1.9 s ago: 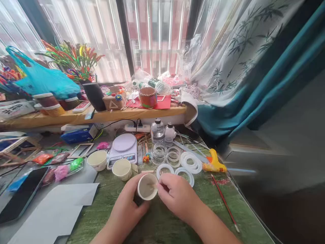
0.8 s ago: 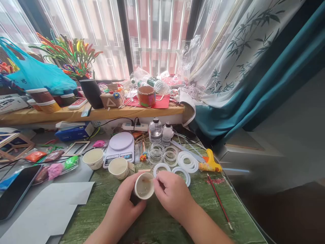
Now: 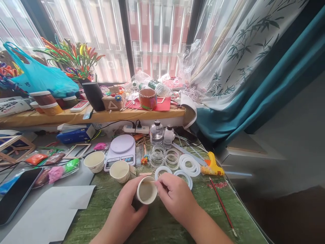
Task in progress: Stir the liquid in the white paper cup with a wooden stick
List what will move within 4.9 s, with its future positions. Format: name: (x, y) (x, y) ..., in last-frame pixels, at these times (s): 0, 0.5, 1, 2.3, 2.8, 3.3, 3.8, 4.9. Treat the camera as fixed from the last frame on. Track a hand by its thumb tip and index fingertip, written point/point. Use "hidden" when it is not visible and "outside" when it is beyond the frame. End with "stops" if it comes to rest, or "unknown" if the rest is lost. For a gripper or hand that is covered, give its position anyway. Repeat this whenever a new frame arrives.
flat wooden stick: (153, 182) (152, 187) (150, 192) (152, 193) (154, 181) (151, 190) (153, 184) (152, 184)

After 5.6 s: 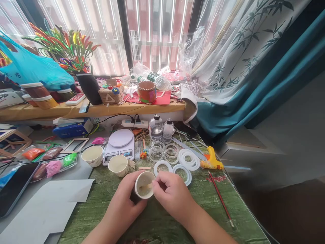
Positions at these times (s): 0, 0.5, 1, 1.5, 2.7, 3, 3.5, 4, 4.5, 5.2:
flat wooden stick: (149, 186) (151, 185) (152, 177) (150, 186) (152, 180) (152, 176) (152, 179) (151, 184) (151, 180) (153, 179)
right hand: (154, 183)/(161, 192) (156, 182)/(163, 190) (157, 178)/(162, 188) (156, 181)/(163, 190) (157, 180)/(164, 189) (157, 178)/(164, 188) (157, 179)/(167, 188) (154, 183)/(163, 191) (156, 180)/(163, 190) (157, 178)/(164, 188)

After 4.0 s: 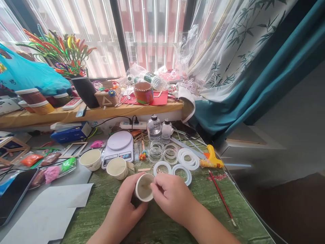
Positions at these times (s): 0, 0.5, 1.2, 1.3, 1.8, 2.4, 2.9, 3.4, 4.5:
flat wooden stick: (150, 186) (150, 182) (152, 180) (152, 181) (152, 180) (149, 184) (148, 176) (151, 188) (147, 180)
right hand: (153, 185)/(162, 193) (155, 182)/(162, 191) (156, 179)/(163, 189) (155, 179)/(162, 189) (156, 179)/(162, 188) (153, 181)/(159, 190) (158, 170)/(162, 181) (153, 186)/(162, 193) (159, 171)/(163, 181)

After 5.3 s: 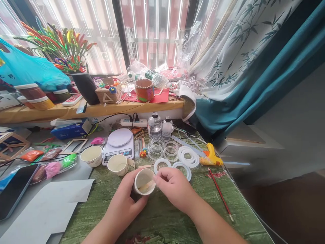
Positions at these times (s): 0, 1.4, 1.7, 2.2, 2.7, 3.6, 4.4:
flat wooden stick: (149, 184) (152, 179) (151, 175) (152, 174) (152, 174) (150, 175) (149, 179)
right hand: (154, 178)/(161, 188) (157, 176)/(163, 185) (160, 166)/(164, 175) (159, 171)/(165, 182) (162, 165)/(167, 175) (160, 168)/(164, 178) (155, 180)/(162, 187)

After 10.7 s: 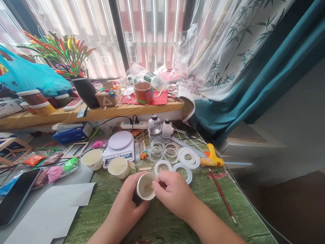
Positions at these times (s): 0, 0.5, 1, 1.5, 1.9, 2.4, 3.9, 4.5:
flat wooden stick: (152, 186) (149, 189) (152, 182) (150, 184) (152, 180) stops

